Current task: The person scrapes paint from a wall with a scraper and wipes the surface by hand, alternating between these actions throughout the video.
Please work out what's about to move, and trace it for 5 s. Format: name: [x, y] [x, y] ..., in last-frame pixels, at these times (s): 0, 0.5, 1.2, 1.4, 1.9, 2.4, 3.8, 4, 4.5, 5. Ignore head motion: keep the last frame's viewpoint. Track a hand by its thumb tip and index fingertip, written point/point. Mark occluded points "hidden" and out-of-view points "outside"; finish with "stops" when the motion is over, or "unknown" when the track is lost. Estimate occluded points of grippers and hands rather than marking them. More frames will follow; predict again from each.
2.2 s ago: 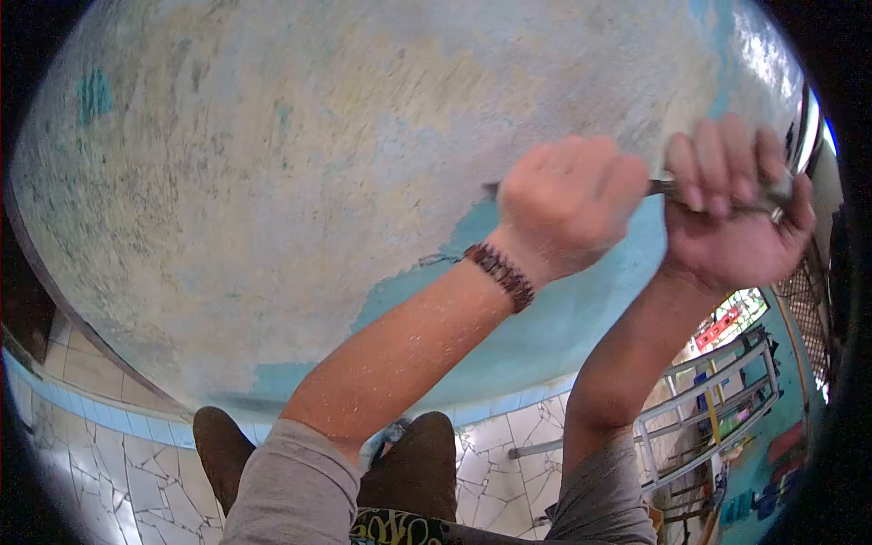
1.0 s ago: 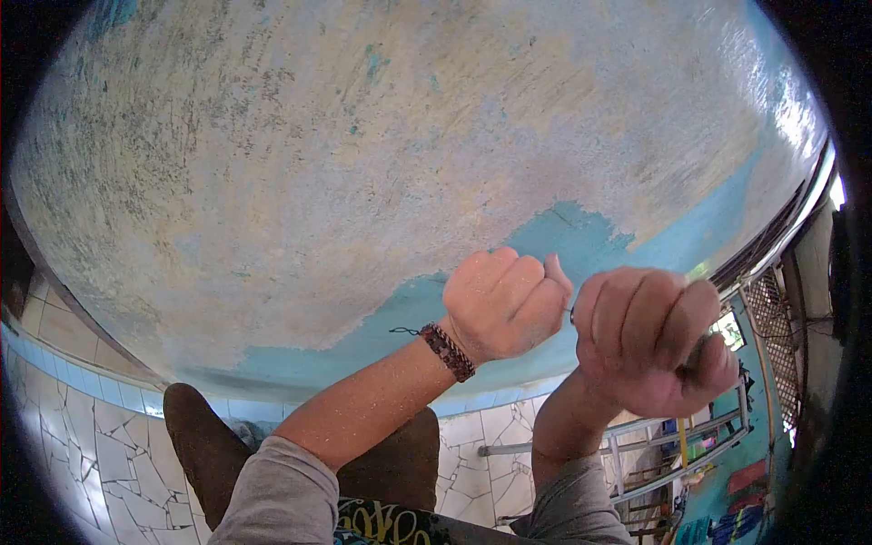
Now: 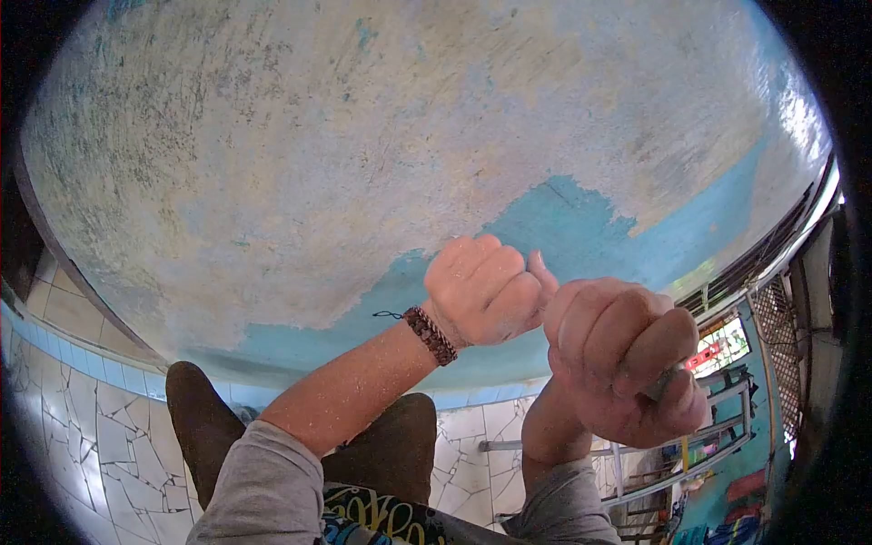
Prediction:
metal paint scraper with pale handle: [545, 312] [555, 296] [517, 305] [513, 316] [467, 325] [481, 334] [455, 348] [433, 351] [440, 346] [444, 353]
left hand: [529, 255]/[515, 291] [537, 250]/[519, 281] [507, 270]/[487, 301] [513, 276]/[493, 305] [476, 287]/[460, 313] [482, 288]/[463, 319] [456, 302]/[432, 330] [448, 312]/[429, 337] [444, 318]/[429, 339] [453, 320]/[437, 343]
right hand: [703, 372]/[633, 373] [720, 347]/[650, 361] [656, 349]/[600, 360] [657, 354]/[596, 366] [583, 360]/[534, 370] [593, 384]/[538, 380] [547, 408]/[500, 402] [519, 386]/[478, 390] [498, 393]/[468, 387] [503, 412]/[475, 406]

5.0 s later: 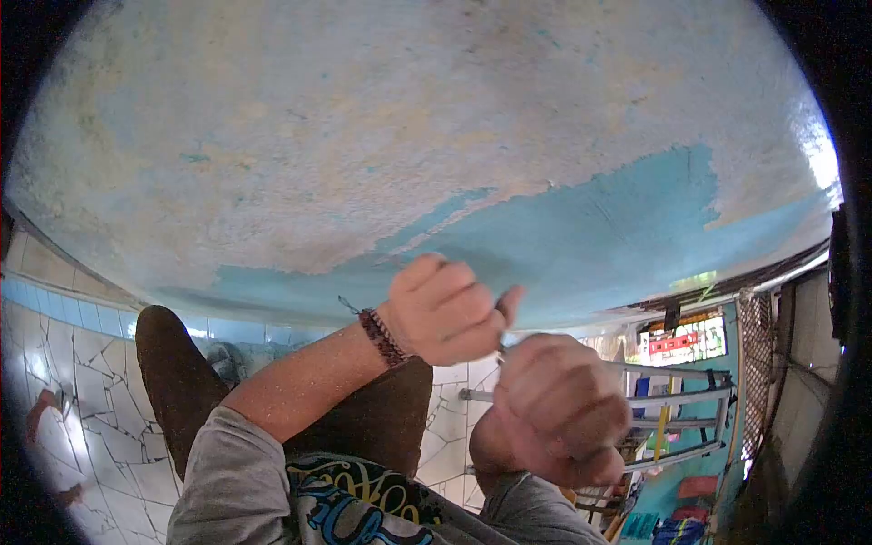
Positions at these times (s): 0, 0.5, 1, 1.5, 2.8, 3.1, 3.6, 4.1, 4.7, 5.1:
metal paint scraper with pale handle: [497, 346] [447, 337] [464, 347] [449, 340] [458, 346] [453, 345] [423, 340] [412, 347] [470, 384] [706, 351]
left hand: [495, 287]/[478, 320] [462, 282]/[437, 317] [473, 287]/[441, 321] [461, 288]/[436, 324] [461, 285]/[431, 319] [454, 287]/[427, 319] [438, 300]/[406, 327] [428, 306]/[396, 331] [466, 368]/[463, 367] [700, 289]/[685, 322]
right hand: [598, 464]/[545, 437] [535, 412]/[496, 408] [548, 450]/[514, 442] [538, 429]/[505, 428] [531, 443]/[498, 435] [534, 443]/[503, 434] [486, 424]/[466, 417] [463, 432]/[450, 422] [560, 437]/[532, 441] unknown

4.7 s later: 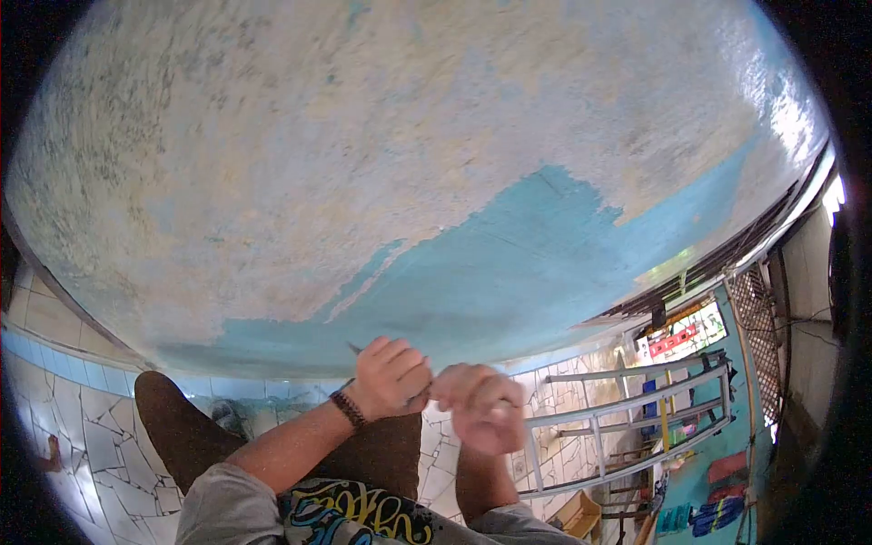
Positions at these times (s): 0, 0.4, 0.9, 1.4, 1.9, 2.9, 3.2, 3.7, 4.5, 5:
metal paint scraper with pale handle: [421, 384] [574, 318] [571, 309] [573, 308] [533, 293] [528, 300] [519, 302] [499, 311] [526, 336] [513, 310]
left hand: [424, 377]/[419, 375] [577, 274]/[559, 302] [557, 252]/[542, 293] [555, 255]/[542, 291] [524, 265]/[514, 288] [523, 253]/[503, 294] [516, 249]/[494, 295] [498, 260]/[472, 302] [519, 279]/[493, 314] [503, 275]/[494, 285]
right hand: [491, 412]/[473, 421] [726, 378]/[666, 387] [730, 394]/[663, 385] [740, 341]/[674, 374] [705, 313]/[641, 352] [694, 345]/[632, 373] [688, 348]/[623, 373] [663, 367]/[595, 387] [669, 419]/[614, 423] [663, 354]/[611, 375]

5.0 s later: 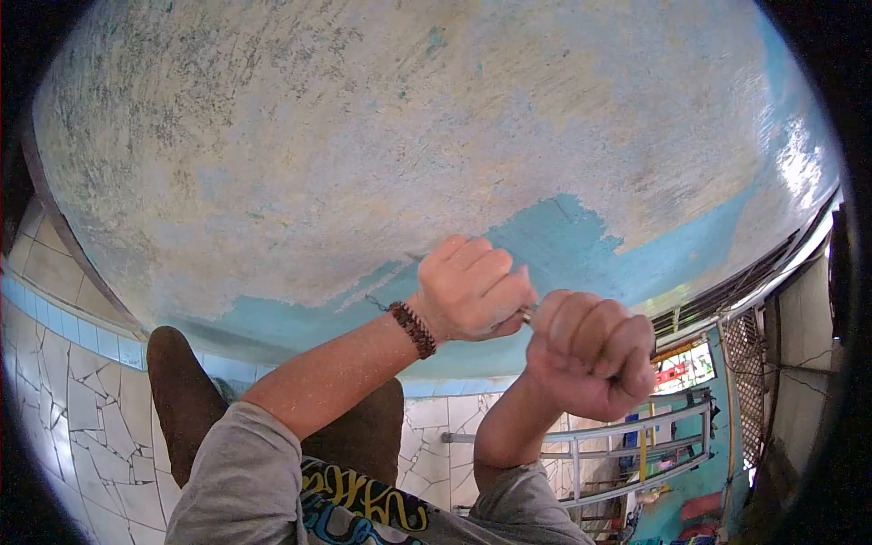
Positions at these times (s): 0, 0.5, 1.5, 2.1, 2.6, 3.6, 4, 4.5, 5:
metal paint scraper with pale handle: [522, 312] [486, 319] [483, 328] [470, 327] [477, 334] [450, 327] [434, 325] [462, 329] [450, 323]
left hand: [514, 283]/[506, 291] [489, 291]/[477, 303] [486, 297]/[473, 314] [474, 294]/[461, 308] [481, 293]/[464, 317] [450, 292]/[441, 314] [438, 293]/[426, 316] [458, 295]/[454, 314] [446, 288]/[427, 317]
right hand: [644, 357]/[601, 372] [591, 361]/[557, 375] [582, 370]/[543, 380] [568, 382]/[529, 386] [569, 376]/[534, 385] [535, 366]/[503, 376] [508, 353]/[483, 365] [553, 371]/[521, 379] [526, 367]/[496, 377]

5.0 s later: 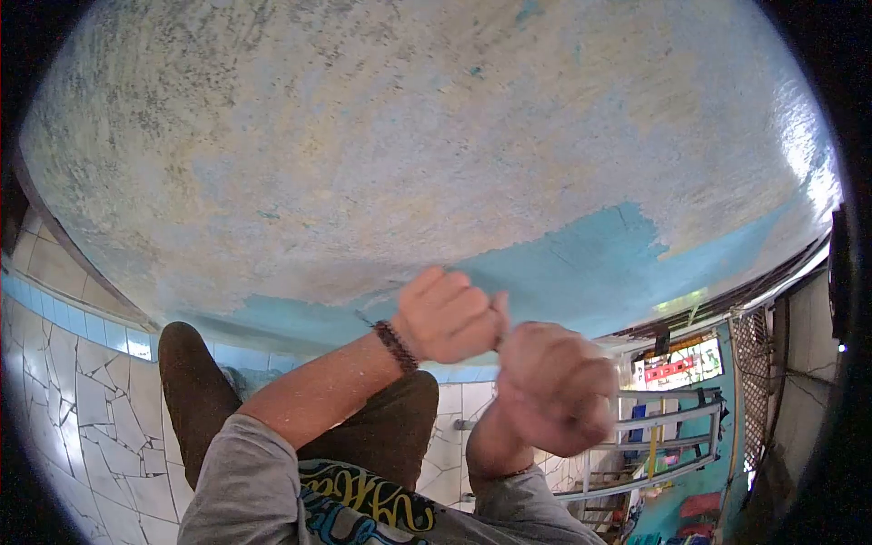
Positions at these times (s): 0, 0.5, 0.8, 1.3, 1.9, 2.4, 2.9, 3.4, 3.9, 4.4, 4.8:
metal paint scraper with pale handle: [497, 342] [473, 343] [476, 343] [501, 362] [483, 354] [521, 365] [494, 362] [492, 354] [509, 349] [483, 355] [489, 362]
left hand: [487, 295]/[467, 328] [473, 307]/[460, 328] [476, 302]/[461, 329] [492, 305]/[484, 331] [488, 307]/[463, 336] [517, 313]/[496, 339] [487, 324]/[476, 339] [489, 348]/[493, 343] [513, 336]/[505, 336] [484, 341]/[481, 340] [501, 347]/[486, 348]
right hand: [591, 406]/[551, 410] [567, 392]/[534, 400] [568, 404]/[530, 398] [591, 434]/[557, 434] [578, 408]/[543, 410] [609, 422]/[572, 424] [574, 413]/[543, 421] [520, 384]/[520, 362] [539, 376]/[537, 358] [512, 381]/[511, 364] [515, 384]/[513, 368]

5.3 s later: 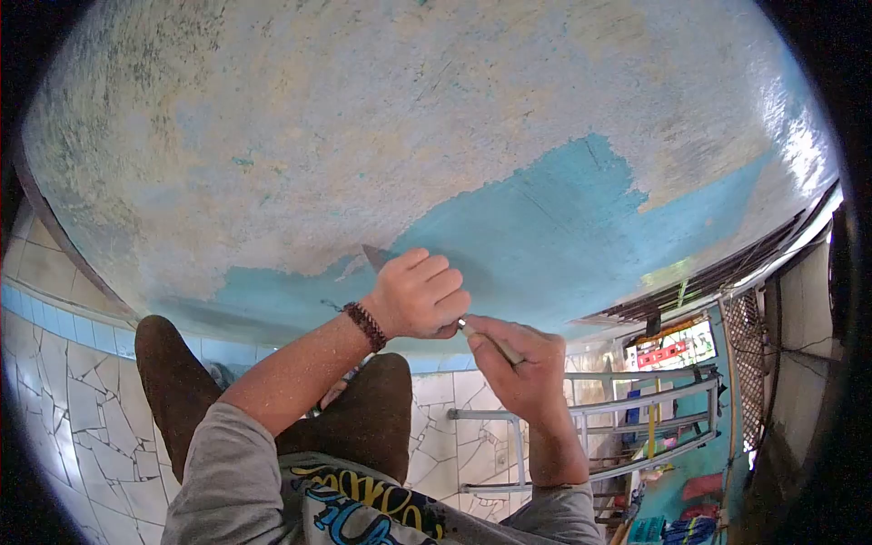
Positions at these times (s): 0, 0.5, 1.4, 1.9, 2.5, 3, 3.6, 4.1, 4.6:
metal paint scraper with pale handle: [448, 313] [410, 307] [404, 326] [399, 326] [394, 324] [400, 323] [383, 323] [388, 327] [390, 330]
left hand: [450, 312]/[447, 306] [416, 329]/[442, 302] [413, 332]/[378, 278] unknown
right hand: [478, 342]/[475, 319] [446, 349]/[446, 330] [422, 364]/[415, 337] [418, 362]/[412, 337] [416, 355]/[408, 330] [420, 357]/[412, 337] [405, 355]/[398, 332] [408, 353]/[399, 334] [406, 360]/[398, 335]

